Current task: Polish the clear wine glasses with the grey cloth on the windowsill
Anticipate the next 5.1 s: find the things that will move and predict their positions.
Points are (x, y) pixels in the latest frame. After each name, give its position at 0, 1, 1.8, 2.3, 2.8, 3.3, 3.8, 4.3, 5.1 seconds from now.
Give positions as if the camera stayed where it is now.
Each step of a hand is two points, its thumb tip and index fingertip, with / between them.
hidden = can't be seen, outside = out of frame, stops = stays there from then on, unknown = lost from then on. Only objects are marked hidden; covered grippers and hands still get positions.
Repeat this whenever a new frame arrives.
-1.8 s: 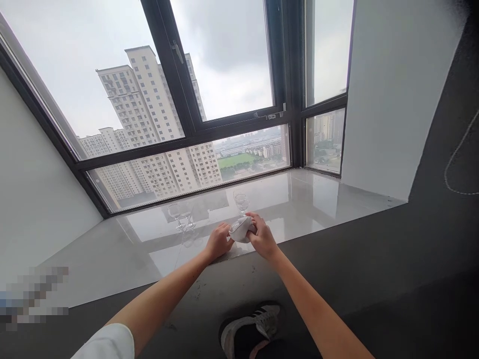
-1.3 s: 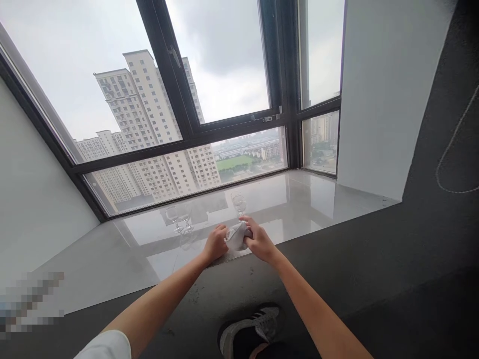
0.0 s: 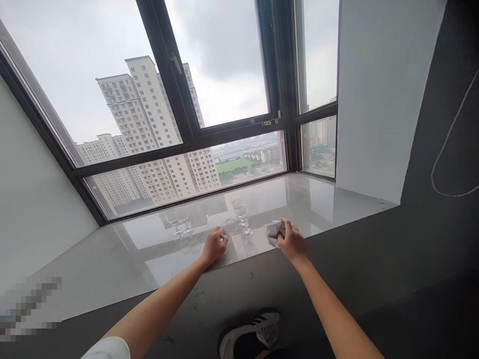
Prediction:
clear wine glass: (228, 228) (220, 221) (220, 219) (218, 220) (216, 222) (218, 221) (225, 215) stops
left hand: (225, 236)/(227, 239) (218, 240)/(224, 231) (220, 236)/(221, 225) (219, 234)/(220, 232) (219, 233)/(220, 236) (222, 233)/(222, 235) (230, 236)/(230, 230) (230, 234)/(231, 229) (196, 228)/(195, 227)

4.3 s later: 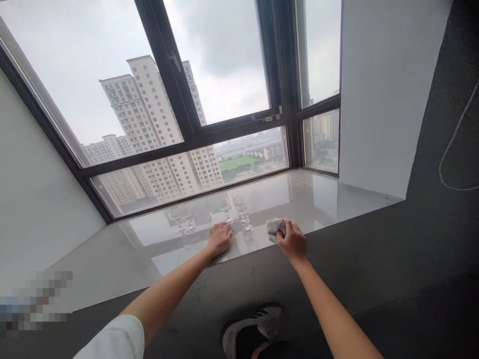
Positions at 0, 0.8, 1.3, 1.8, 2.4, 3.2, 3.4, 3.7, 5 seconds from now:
grey cloth: (275, 228) (277, 230) (276, 229) (277, 229) (261, 222) (244, 227) (252, 220) (253, 221) (240, 226)
clear wine glass: (186, 219) (185, 219) (190, 217) (232, 228) (228, 229) (227, 226) (232, 226) stops
left hand: (232, 230)/(232, 225) (199, 225)/(197, 223) (199, 227)/(200, 225) (218, 244)/(225, 246) (218, 238)/(220, 240) (217, 236)/(219, 236) (220, 236)/(222, 240) (224, 239)/(225, 243) (223, 239)/(223, 244)
right hand: (282, 229)/(281, 220) (283, 230)/(282, 221) (283, 230)/(282, 221) (282, 229)/(282, 221) (266, 224)/(265, 207) (250, 230)/(248, 203) (257, 219)/(267, 197) (257, 218)/(267, 203) (242, 233)/(246, 210)

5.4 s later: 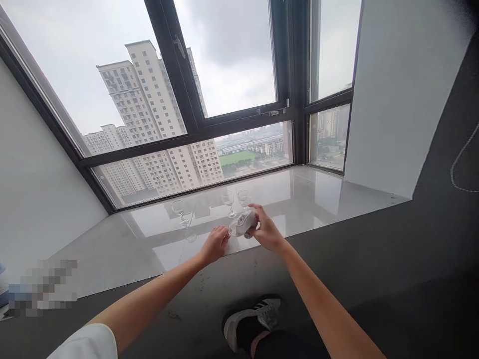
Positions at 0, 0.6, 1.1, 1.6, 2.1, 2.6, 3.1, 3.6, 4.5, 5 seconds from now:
grey cloth: (244, 221) (243, 220) (242, 222) (260, 210) (283, 216) (282, 219) stops
clear wine glass: (239, 225) (238, 225) (237, 226) (233, 221) (219, 219) (225, 218) (231, 212) stops
left hand: (228, 234)/(227, 241) (229, 234)/(228, 241) (229, 235)/(227, 242) (223, 229)/(224, 234) (222, 228)/(223, 230) (225, 233)/(226, 234) (232, 235)/(236, 227) (233, 235)/(234, 225) (187, 225)/(187, 221) (193, 229)/(194, 229)
right hand: (248, 229)/(248, 207) (250, 225)/(249, 206) (247, 231)/(245, 210) (262, 212)/(268, 200) (286, 218)/(294, 207) (286, 222)/(291, 210) stops

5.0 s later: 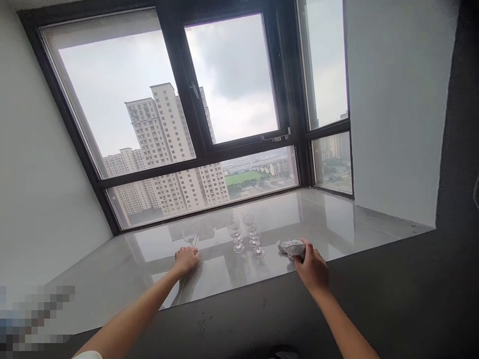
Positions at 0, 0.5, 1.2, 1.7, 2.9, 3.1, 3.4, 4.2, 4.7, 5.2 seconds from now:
grey cloth: (293, 248) (292, 248) (293, 249) (278, 237) (250, 262) (249, 261) (255, 264) (293, 240) (296, 247) (299, 246)
clear wine glass: (190, 239) (221, 255) (227, 255) (239, 253) (245, 266) (244, 264) (246, 268) (235, 255) (226, 253) (225, 255)
left hand: (197, 254)/(198, 254) (227, 276)/(233, 278) (233, 284)/(235, 273) (233, 288)/(236, 271) (233, 307)/(239, 278) (231, 308)/(239, 278) (232, 307)/(239, 278) (233, 295)/(238, 270) (233, 298)/(242, 269) (232, 300)/(239, 276)
right hand: (297, 251)/(301, 241) (297, 252)/(301, 241) (297, 252)/(300, 241) (280, 239)/(286, 229) (256, 270)/(245, 253) (259, 268)/(246, 251) (262, 274)/(251, 252) (300, 246)/(300, 231) (306, 252)/(305, 237) (306, 251)/(315, 234)

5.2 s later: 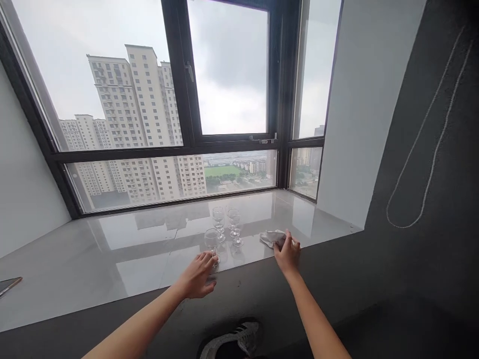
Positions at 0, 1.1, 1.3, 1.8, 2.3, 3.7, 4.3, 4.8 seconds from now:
clear wine glass: (218, 217) (218, 217) (218, 217) (218, 217) (218, 217) (218, 217) (216, 216) (199, 221)
clear wine glass: (219, 228) (219, 228) (219, 228) (219, 228) (219, 228) (219, 227) (217, 224) (192, 229)
clear wine glass: (212, 243) (221, 238) (223, 237) (225, 238) (206, 230) (173, 223) stops
left hand: (212, 283)/(220, 262) (219, 273)/(227, 258) (221, 268)/(228, 255) (222, 268)/(227, 250) (206, 254)/(210, 246) (230, 243)/(224, 230) (229, 239)/(222, 231) (211, 245)/(204, 237)

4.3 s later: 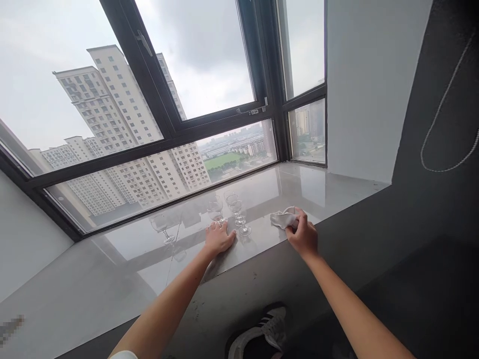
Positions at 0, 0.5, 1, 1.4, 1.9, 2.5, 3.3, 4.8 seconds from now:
clear wine glass: (214, 207) (196, 218) (161, 231) (148, 239) (149, 238) (148, 240) (152, 241) (152, 241)
clear wine glass: (217, 216) (191, 228) (150, 242) (139, 252) (139, 249) (138, 251) (142, 256) (142, 255)
left hand: (234, 230)/(226, 222) (216, 240)/(207, 233) (168, 263)/(165, 255) (165, 262)/(162, 254) (163, 260)/(162, 255) (164, 262)/(163, 256) (168, 264)/(163, 258) (166, 262)/(168, 259)

